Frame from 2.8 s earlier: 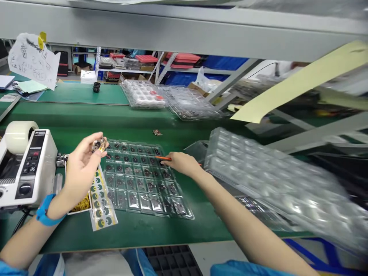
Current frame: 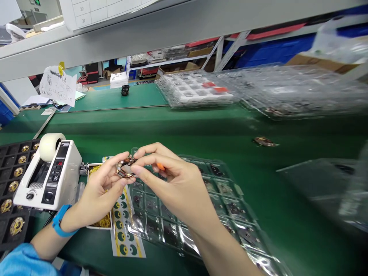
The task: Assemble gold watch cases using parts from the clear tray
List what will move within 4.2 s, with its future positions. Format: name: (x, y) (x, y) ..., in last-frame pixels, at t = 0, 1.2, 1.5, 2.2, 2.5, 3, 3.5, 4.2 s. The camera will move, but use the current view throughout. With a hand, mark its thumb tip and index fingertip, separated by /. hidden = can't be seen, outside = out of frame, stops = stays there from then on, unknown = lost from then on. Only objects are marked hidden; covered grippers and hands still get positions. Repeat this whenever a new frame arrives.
gold watch case: (127, 168) (117, 167) (118, 165) (118, 176) (118, 176) (115, 177) stops
orange plastic stick: (161, 167) (142, 163) (138, 162) (149, 199) (149, 201) (144, 199) (161, 184) (152, 188)
left hand: (128, 180)/(130, 154) (123, 165)/(118, 160) (121, 168)/(123, 170) (122, 178)/(121, 168) (121, 178)/(123, 168) (119, 177)/(123, 169) (122, 174)/(115, 174) (125, 176)/(118, 179)
right hand: (133, 164)/(132, 173) (124, 163)/(126, 170) (126, 163)/(129, 169) (127, 169)/(123, 174) (128, 173)/(123, 176) (123, 171)/(117, 175) (135, 169)/(129, 171) (124, 172)/(136, 192)

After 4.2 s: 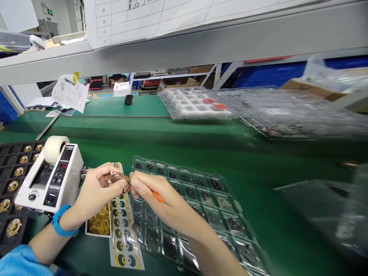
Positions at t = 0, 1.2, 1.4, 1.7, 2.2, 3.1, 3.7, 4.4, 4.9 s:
gold watch case: (118, 182) (126, 168) (119, 169) (119, 172) (124, 174) (138, 178) (142, 166) (140, 177) (139, 177)
orange plastic stick: (157, 196) (148, 174) (136, 175) (140, 174) (142, 175) (161, 170) (165, 166) (164, 175) (163, 174)
left hand: (131, 183)/(123, 185) (77, 234)/(82, 234) (23, 235)/(44, 228) (30, 225)/(36, 238) (58, 210)/(55, 229) (132, 180)/(130, 197) (122, 184)/(121, 203) (132, 177)/(130, 194) (131, 177)/(127, 193)
right hand: (130, 179)/(141, 199) (129, 170)/(137, 175) (123, 166)/(131, 175) (124, 171)/(131, 179) (134, 173)/(134, 178) (153, 176)/(150, 185) (153, 167)/(152, 180) (155, 178)/(150, 189) (152, 177)/(149, 187)

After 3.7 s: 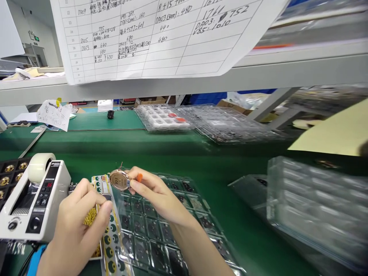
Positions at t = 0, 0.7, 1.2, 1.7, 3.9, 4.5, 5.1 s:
gold watch case: (120, 179) (119, 190) (118, 190) (115, 189) (169, 170) stops
gold watch case: hidden hidden hidden hidden (49, 197) (90, 171) (91, 177)
orange plastic stick: (139, 178) (138, 186) (138, 185) (135, 185) (151, 195) (136, 188) (143, 192)
left hand: (105, 198)/(105, 217) (113, 191)/(112, 208) (113, 190)/(111, 206) (111, 187)/(106, 201) (43, 194)/(35, 199) (87, 171)/(92, 157) (89, 176)/(94, 160)
right hand: (129, 180)/(131, 192) (130, 189)/(129, 200) (129, 189)/(129, 199) (127, 188)/(129, 200) (145, 179)/(132, 198) (124, 186)/(112, 186) (132, 191)/(119, 191)

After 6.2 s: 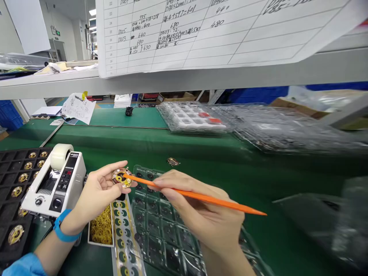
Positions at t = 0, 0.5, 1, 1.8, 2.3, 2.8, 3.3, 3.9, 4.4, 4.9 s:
gold watch case: (122, 177) (120, 169) (121, 175) (120, 178) (128, 178) (104, 164) (98, 171) (133, 180) (135, 174) (127, 171)
orange plastic stick: (193, 195) (144, 212) (210, 210) (140, 192) (147, 181) (122, 179) (205, 167) (232, 199) (151, 184) (158, 178)
left hand: (129, 187)/(129, 162) (130, 177)/(120, 157) (131, 177)/(128, 165) (125, 176)/(128, 170) (127, 184)/(133, 165) (103, 166)/(106, 152) (101, 167)/(101, 161) (136, 182)/(139, 171) (146, 185)/(150, 192) (133, 180)/(144, 182)
right hand: (161, 186)/(154, 188) (132, 193)/(121, 190) (173, 191)/(157, 188) (133, 181)/(127, 182) (137, 178)/(135, 184) (116, 181)/(123, 187) (181, 166)/(179, 169) (206, 192)/(211, 190) (144, 180)/(132, 183) (139, 172)/(139, 185)

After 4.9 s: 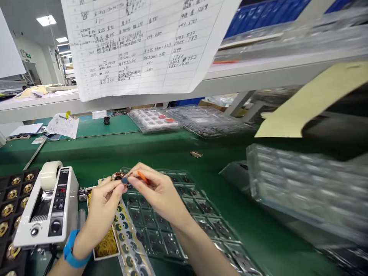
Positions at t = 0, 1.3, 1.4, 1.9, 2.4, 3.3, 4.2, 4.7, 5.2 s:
gold watch case: (118, 177) (126, 184) (125, 185) (123, 184) (118, 183) (118, 185) (117, 188) (117, 192) (115, 190)
orange plastic stick: (143, 177) (146, 180) (145, 181) (139, 177) (157, 189) (135, 183) (141, 200) (145, 208) (179, 195)
small dark round watch part: (125, 181) (126, 186) (126, 187) (122, 183) (117, 181) hidden hidden hidden hidden
left hand: (125, 184)/(134, 184) (130, 192)/(128, 175) (130, 191)/(128, 176) (125, 182)/(124, 178) (121, 185)/(117, 187) (124, 186)/(120, 187) (121, 189)/(122, 178) (119, 193)/(126, 182) (120, 187)/(117, 186)
right hand: (128, 175)/(131, 187) (131, 181)/(132, 190) (131, 180)/(131, 190) (128, 179)/(131, 185) (136, 179)/(135, 180) (126, 183)/(123, 186) (124, 183)/(121, 184) (126, 188)/(121, 187) (145, 174)/(144, 172)

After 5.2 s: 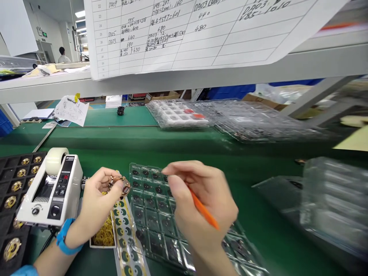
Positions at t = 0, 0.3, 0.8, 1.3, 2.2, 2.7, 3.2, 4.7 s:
gold watch case: (118, 186) (121, 189) (119, 186) (120, 179) (125, 185) hidden hidden (132, 191)
orange plastic stick: (201, 207) (163, 206) (157, 205) (175, 190) (161, 198) hidden hidden (160, 186)
left hand: (125, 183)/(122, 181) (133, 192)/(126, 191) (130, 189)/(125, 189) (129, 177)/(127, 177) (115, 202)/(120, 186) (33, 238)/(48, 245) (52, 237)/(50, 256) (126, 192)/(119, 207)
right hand: (158, 174)/(158, 171) (134, 185)/(134, 195) (132, 184)/(138, 201) (145, 171)/(152, 197) (131, 188)/(133, 190) unknown

